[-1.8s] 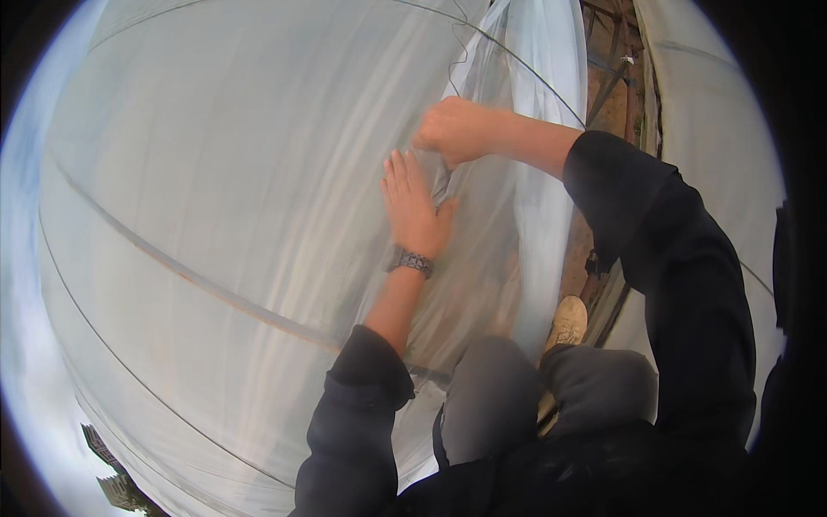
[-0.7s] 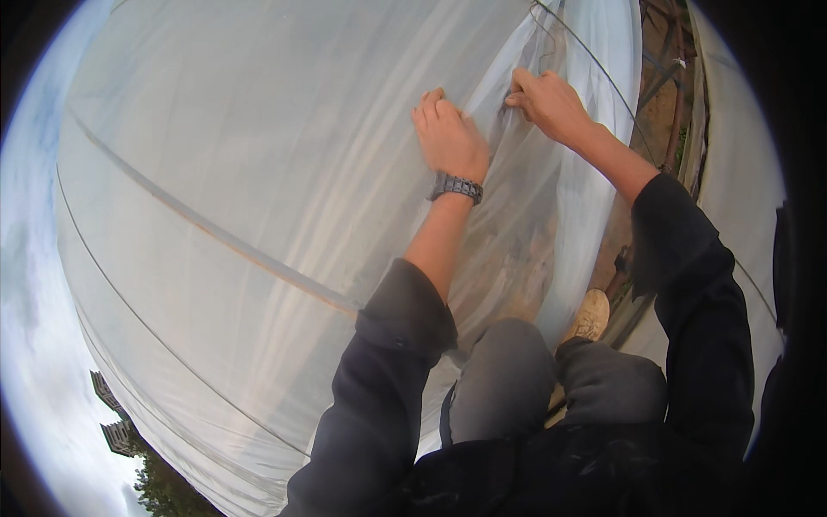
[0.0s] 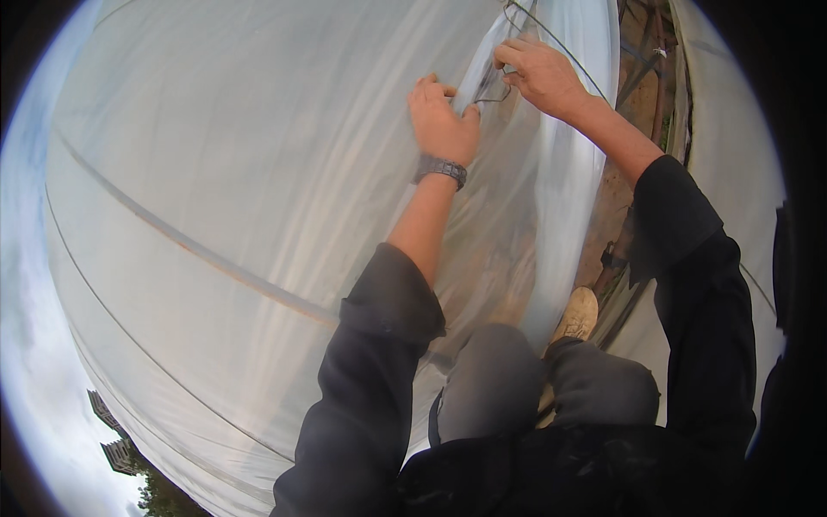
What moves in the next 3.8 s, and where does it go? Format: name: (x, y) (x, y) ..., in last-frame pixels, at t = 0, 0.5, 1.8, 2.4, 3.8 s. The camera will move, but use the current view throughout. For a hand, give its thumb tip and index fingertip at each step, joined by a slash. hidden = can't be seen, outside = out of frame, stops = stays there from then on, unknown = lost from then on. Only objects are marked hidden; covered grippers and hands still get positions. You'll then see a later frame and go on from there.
zigzag metal spring wire: (507, 67) (505, 74) (483, 79) (474, 73) (488, 97)
left hand: (472, 107)/(450, 91) (473, 107)/(449, 86) (478, 106)/(446, 83) (482, 116)/(448, 85) (444, 98)/(439, 104)
right hand: (503, 76)/(508, 63) (508, 96)/(502, 65) (485, 95)/(477, 75) (487, 93)/(485, 76) (493, 112)/(505, 100)

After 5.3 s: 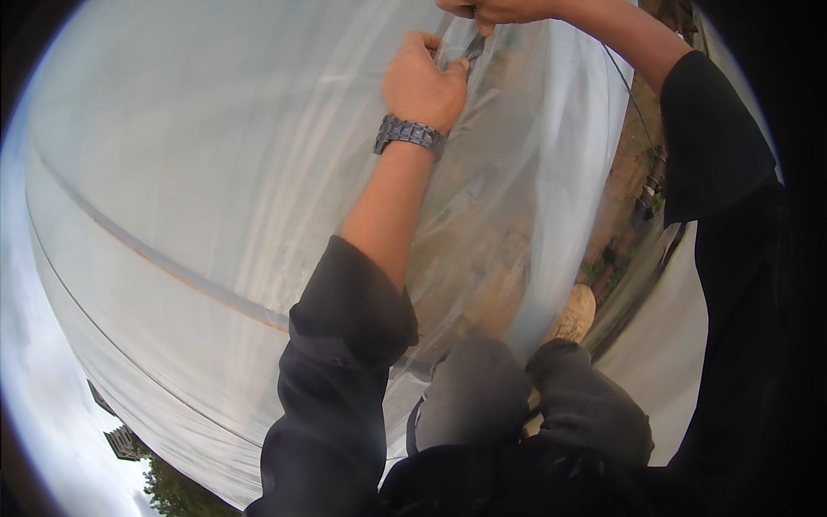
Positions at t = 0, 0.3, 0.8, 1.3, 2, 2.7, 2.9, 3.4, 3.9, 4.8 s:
zigzag metal spring wire: (478, 39) (483, 38) (491, 15) (492, 21) (500, 10) (503, 10) (492, 10) outside outside outside
translucent white plastic sheet: (504, 187) (506, 189) (513, 177) (516, 178) (523, 176) (516, 173) (508, 174) (510, 161) (514, 154) (503, 170)
left hand: (465, 62)/(432, 46) (468, 64)/(438, 48) (465, 37)/(448, 42) (446, 31)/(436, 40) (459, 24)/(444, 34) (449, 14)/(441, 26) (474, 22)/(451, 30) (490, 15)/(455, 18) (493, 9)/(455, 9) outside/(455, 0)
right hand: (458, 46)/(470, 39) (467, 38)/(477, 31) (484, 22)/(493, 14) (482, 14)/(491, 6) (496, 6)/outside outside outside outside outside outside

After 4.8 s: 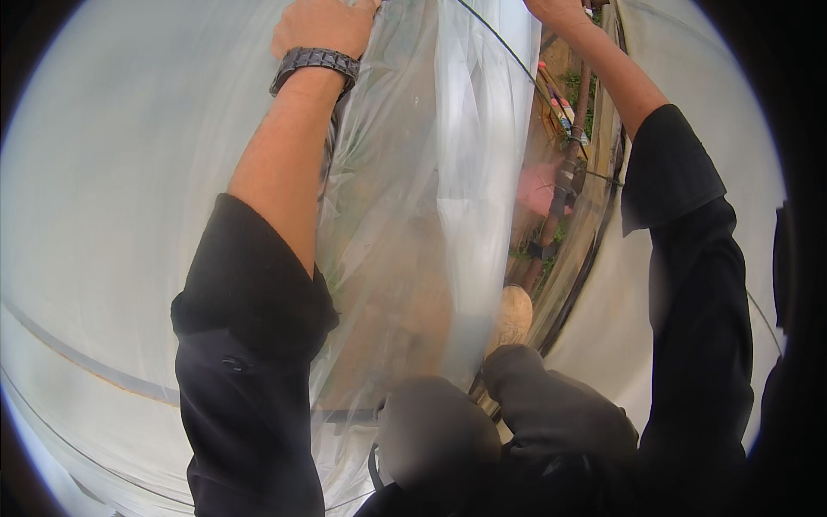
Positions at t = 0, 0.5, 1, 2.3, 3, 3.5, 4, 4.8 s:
translucent white plastic sheet: (407, 200) (408, 189) (416, 129) (400, 150) (420, 133) (431, 62) (436, 21) (453, 9)
left hand: (384, 2)/(336, 22) (374, 4)/(325, 24) (366, 19)/(322, 33) (344, 55)/(317, 58) (342, 63)/(314, 65) (344, 82)/(317, 82) (347, 102)/(319, 94) (355, 102)/(332, 103)
right hand: outside (667, 221)/(673, 199) (659, 235)/(667, 208) (671, 254)/(664, 237) (666, 261)/(658, 244) (674, 269)/(667, 245) (691, 210)/(687, 184) (699, 169)/(695, 147)

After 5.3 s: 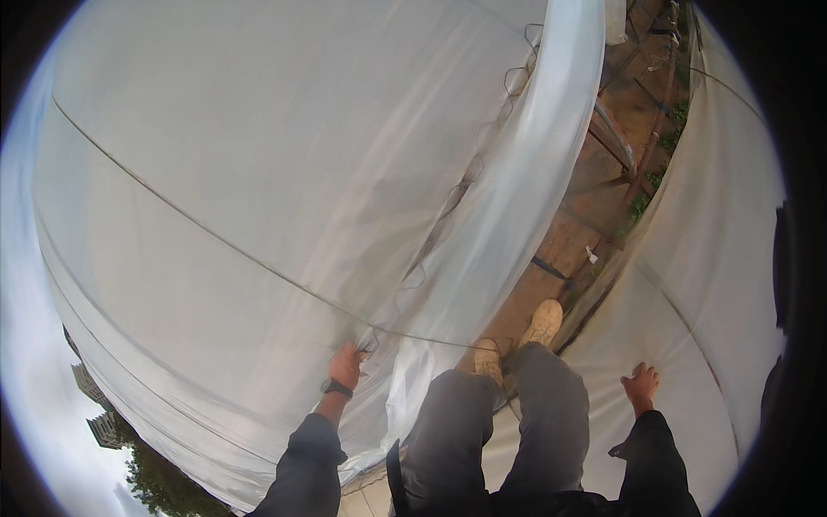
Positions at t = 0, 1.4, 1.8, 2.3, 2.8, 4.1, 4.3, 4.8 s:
zigzag metal spring wire: (459, 194) (432, 257) (433, 249) (434, 239) (436, 236) (450, 208) (450, 202) (453, 172)
translucent white plastic sheet: (452, 258) (422, 309) (433, 294) (444, 290) (464, 273) (451, 280) (455, 270) (472, 257)
right hand: (624, 382)/(637, 374) (488, 225)/(478, 213) (519, 218)/(508, 194) (539, 239)/(543, 231) (584, 237)/(581, 223) (543, 118)/(551, 113) (535, 117)/(536, 105) (513, 143)/(509, 137)

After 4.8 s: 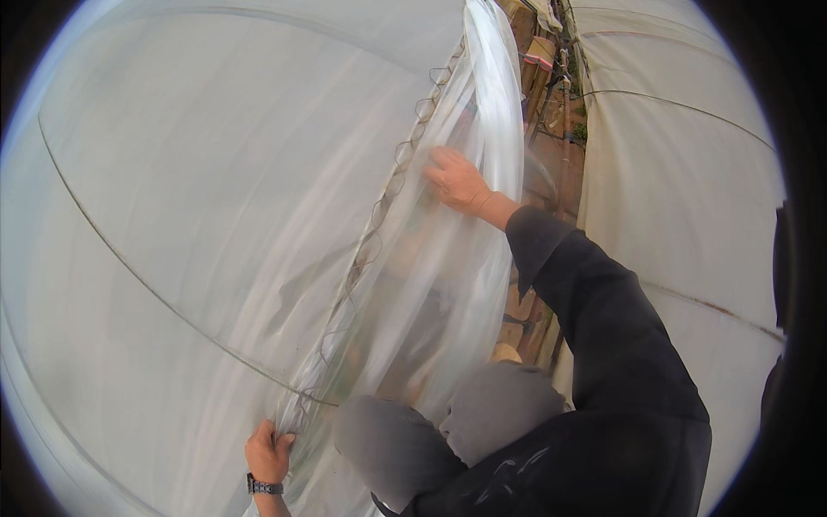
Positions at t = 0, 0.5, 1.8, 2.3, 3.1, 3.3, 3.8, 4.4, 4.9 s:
zigzag metal spring wire: (377, 226) (379, 211) (347, 257) (335, 219) (361, 311) (356, 314) (340, 316) (328, 328) (329, 339)
translucent white plastic sheet: (407, 297) (401, 286) (360, 345) (356, 345) (321, 444) (323, 446) (318, 461) (328, 460) (332, 463)
left hand: (290, 437)/(272, 439) (289, 437)/(271, 439) (285, 413)/(282, 425) (285, 408)/(283, 420) (274, 394)/(274, 405) (272, 396)/(273, 403) (274, 421)/(262, 405) (282, 421)/(282, 416) (309, 419)/(280, 397)
right hand: (431, 179)/(426, 173) (426, 172)/(425, 168) (359, 196)/(337, 185) (309, 165)/(310, 168) (371, 326)/(365, 307) (351, 330)/(345, 314) (336, 349)/(334, 330) (322, 358)/(304, 357) (318, 377)/(318, 367)

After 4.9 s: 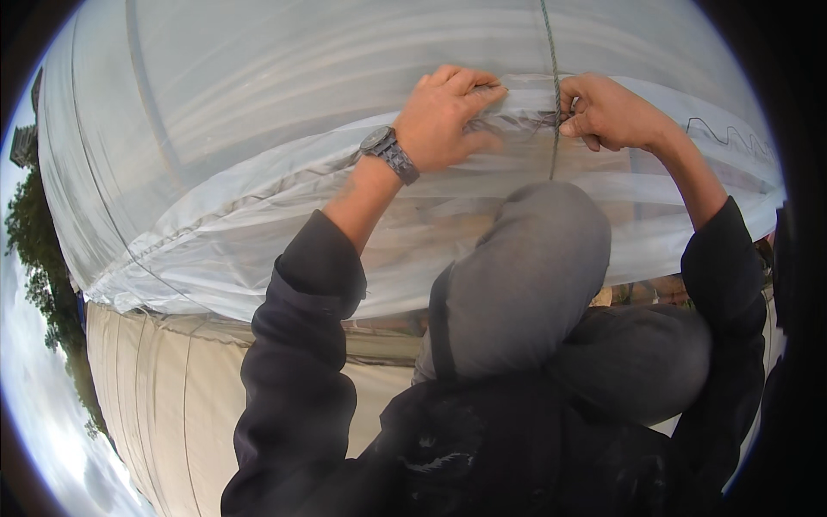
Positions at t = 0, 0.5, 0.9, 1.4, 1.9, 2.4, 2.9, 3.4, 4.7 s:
zigzag metal spring wire: (633, 127) (596, 78) (549, 74) (608, 93) (556, 80) (589, 85) (618, 133) (633, 136) (627, 169)
left hand: (496, 140)/(504, 90) (498, 132)/(504, 90) (498, 123)/(505, 87) (496, 127)/(507, 90) (493, 122)/(510, 89) (494, 118)/(508, 88) (496, 120)/(512, 89) (496, 115)/(527, 81) (527, 119)/(532, 73)
right hand: (572, 127)/(576, 121) (550, 103)/(562, 93) (536, 87)/(541, 78) (543, 104)/(537, 100) (540, 85)/(543, 86) (550, 92)/(564, 102) (565, 102)/(582, 125) (575, 108)/(595, 129) (575, 137)/(586, 149)

